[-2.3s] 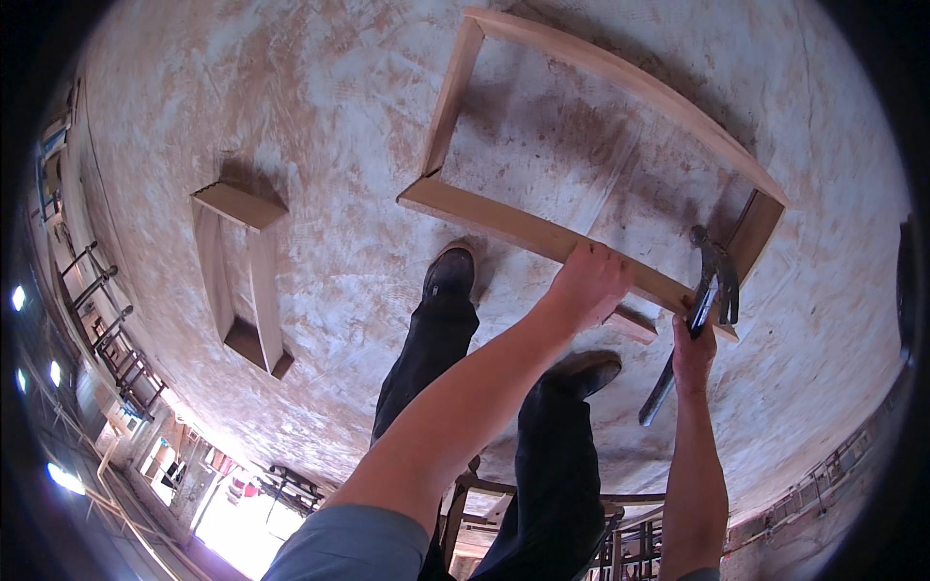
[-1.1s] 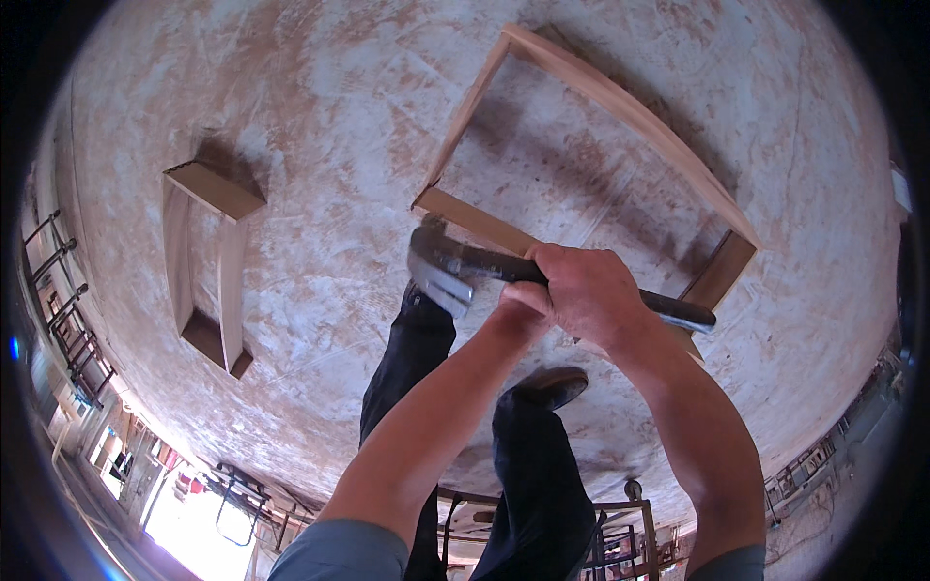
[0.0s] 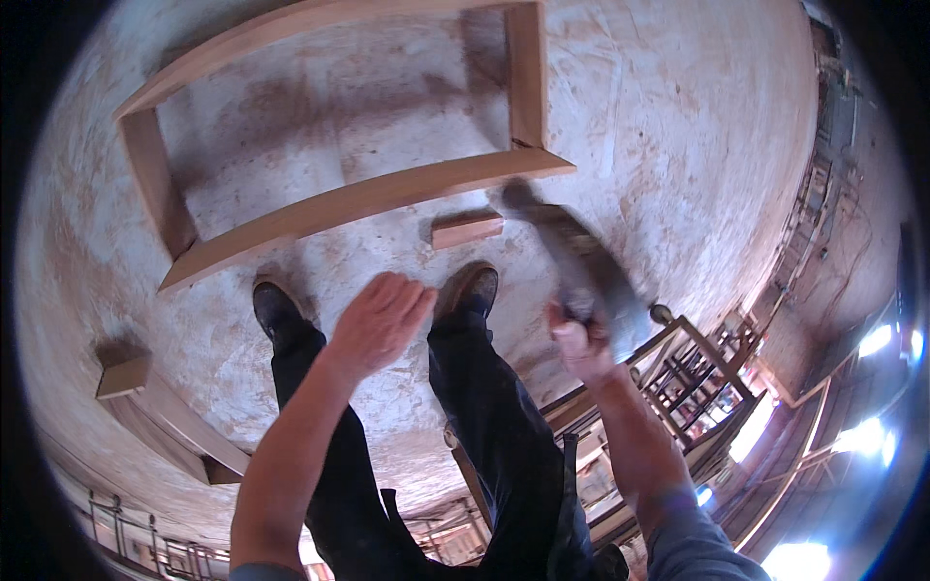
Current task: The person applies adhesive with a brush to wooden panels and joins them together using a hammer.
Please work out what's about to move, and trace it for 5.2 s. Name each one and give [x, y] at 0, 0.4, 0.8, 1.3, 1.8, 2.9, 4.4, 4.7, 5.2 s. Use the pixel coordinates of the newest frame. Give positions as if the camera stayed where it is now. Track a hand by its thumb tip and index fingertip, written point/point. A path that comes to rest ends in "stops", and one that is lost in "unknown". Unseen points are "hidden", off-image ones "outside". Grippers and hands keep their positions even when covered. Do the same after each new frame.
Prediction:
claw hammer: [581, 276] [571, 349] [568, 335] [546, 240] [595, 267] [243, 323] [397, 327] [563, 290] [560, 285]
small wooden block: [466, 229] [450, 226] [513, 213] [494, 185] [498, 182] [196, 288] [298, 244] [474, 186] [475, 188]
left hand: [414, 317]/[427, 293] [438, 241]/[439, 221] [480, 232]/[504, 197] [477, 211]/[488, 173] [477, 206]/[483, 174] [186, 307]/[174, 281] [284, 267]/[282, 228] [448, 201]/[448, 184] [449, 208]/[453, 180]
right hand: [547, 322]/[551, 311] [562, 372]/[558, 374] [560, 360]/[552, 360] [542, 274]/[545, 263] [574, 282]/[556, 284] [271, 351]/[305, 327] [427, 361]/[442, 343] [560, 331]/[555, 324] [555, 291]/[542, 288]

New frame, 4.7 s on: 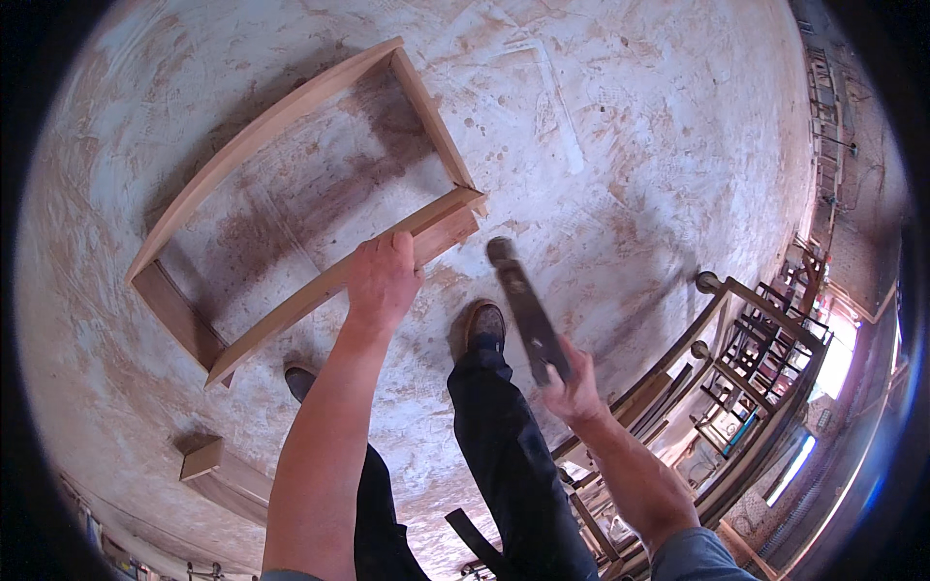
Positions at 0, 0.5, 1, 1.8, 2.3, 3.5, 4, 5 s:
claw hammer: [535, 322] [537, 314] [504, 264] [362, 385] [270, 418] [287, 437] [403, 373] [474, 254]
small wooden block: [429, 243] [431, 243] [431, 240] [245, 374] [244, 372] [246, 371] [318, 324] [418, 233]
left hand: [410, 265]/[401, 251] [416, 268]/[405, 245] [415, 266]/[406, 245] [242, 390]/[227, 371] [238, 391]/[224, 370] [240, 389]/[225, 367] [309, 344]/[297, 315] [411, 257]/[399, 240]
right hand: [532, 368]/[539, 356] [529, 324]/[522, 321] [511, 304]/[516, 302] [386, 404]/[399, 387] [290, 433]/[317, 409] [293, 430]/[317, 398] [430, 399]/[447, 379] [494, 293]/[502, 293]

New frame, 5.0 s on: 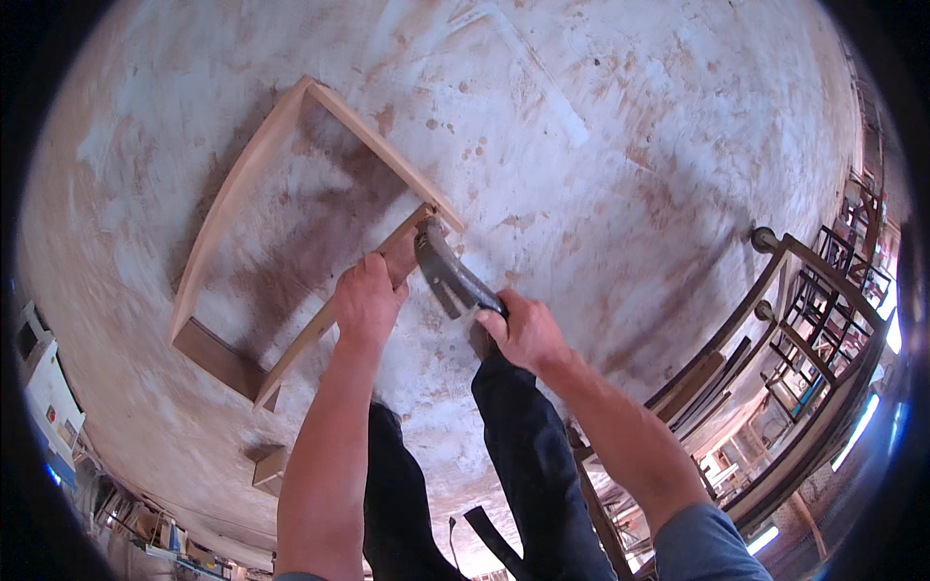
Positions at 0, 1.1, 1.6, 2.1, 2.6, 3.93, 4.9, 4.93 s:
claw hammer: [455, 275] [459, 274] [480, 322] [401, 404] [298, 430] [303, 441] [294, 416] [292, 417]
small wooden block: [398, 259] [401, 254] [403, 253] [279, 396] [282, 391] stops
left hand: [397, 284]/[378, 272] [399, 281]/[379, 267] [399, 282]/[386, 272] [279, 407]/[259, 392] [280, 406]/[265, 397] [278, 401]/[265, 392] stops
right hand: [477, 318]/[496, 309] [476, 304]/[494, 300] [499, 351]/[514, 336] [421, 425]/[438, 407] [316, 445]/[332, 424] [314, 443]/[334, 419] [307, 427]/[328, 407] [307, 432]/[328, 410]

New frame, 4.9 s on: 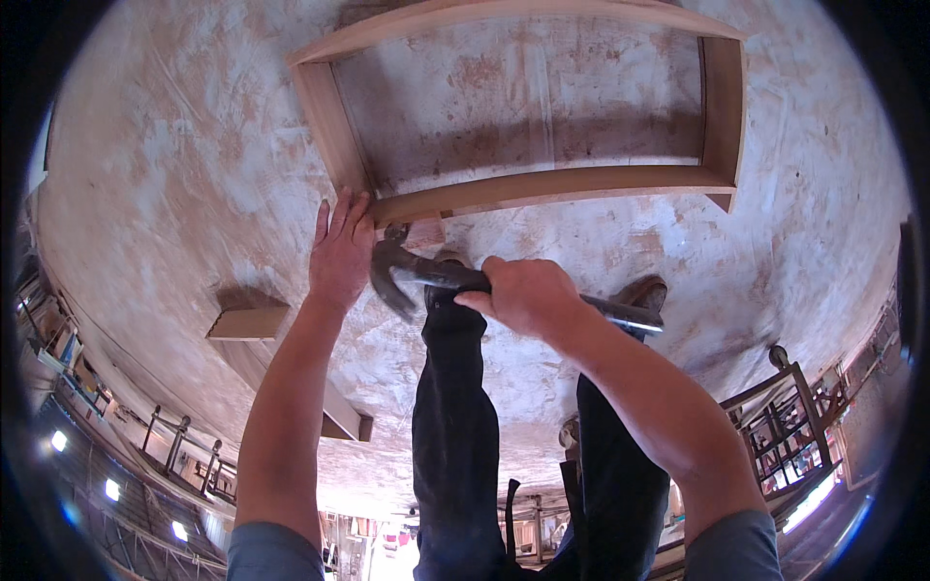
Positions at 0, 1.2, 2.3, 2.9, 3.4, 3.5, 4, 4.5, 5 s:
claw hammer: [433, 272] [696, 314] [708, 264] [684, 325] [548, 313] [522, 300] [380, 269] [377, 255] [353, 302]
small wooden block: [398, 232] [634, 199] [669, 185] [570, 210] [374, 228] stops
left hand: [366, 238]/[365, 213] [612, 210]/[621, 187] [651, 202]/[655, 183] [540, 223]/[544, 194] [354, 236]/[351, 207] [378, 233]/[376, 202] [439, 223]/[429, 206] [445, 228]/[434, 211] [447, 232]/[436, 203]
right hand: [461, 302]/[499, 286] [698, 349]/[699, 343] [717, 282]/[705, 279] [683, 357]/[682, 355] [567, 346]/[589, 329] [542, 342]/[568, 323] [426, 301]/[453, 275] [413, 285]/[444, 260] [388, 301]/[419, 273]

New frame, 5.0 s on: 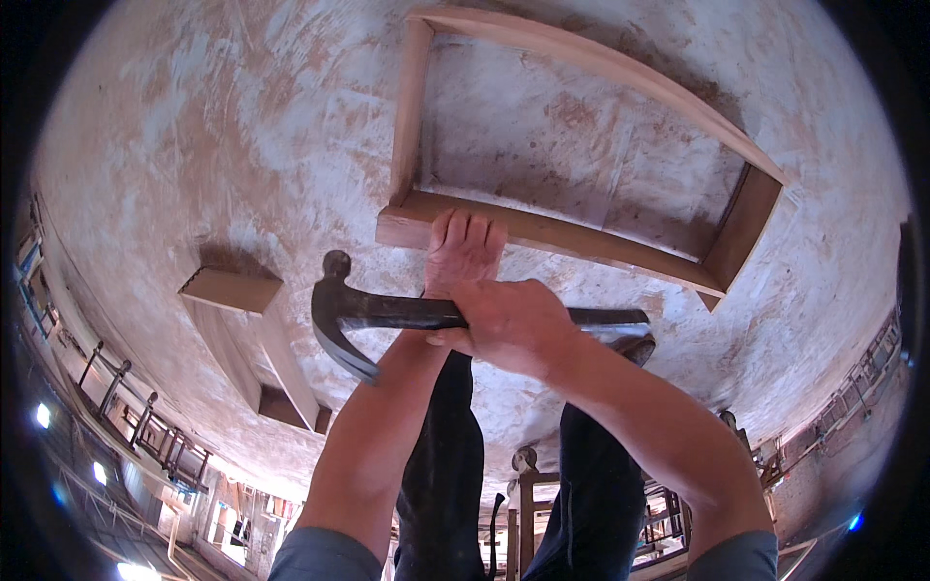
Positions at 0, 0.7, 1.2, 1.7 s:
claw hammer: [400, 311] [623, 378] [598, 365] [422, 284]
small wooden block: [429, 232] [492, 312] [431, 239] [422, 232]
left hand: [495, 257]/[495, 226] [539, 332]/[550, 315] [486, 257]/[499, 231] [486, 245]/[487, 221]
right hand: [444, 320]/[474, 295] [625, 409]/[639, 400] [608, 399]/[624, 388] [461, 313]/[496, 302]

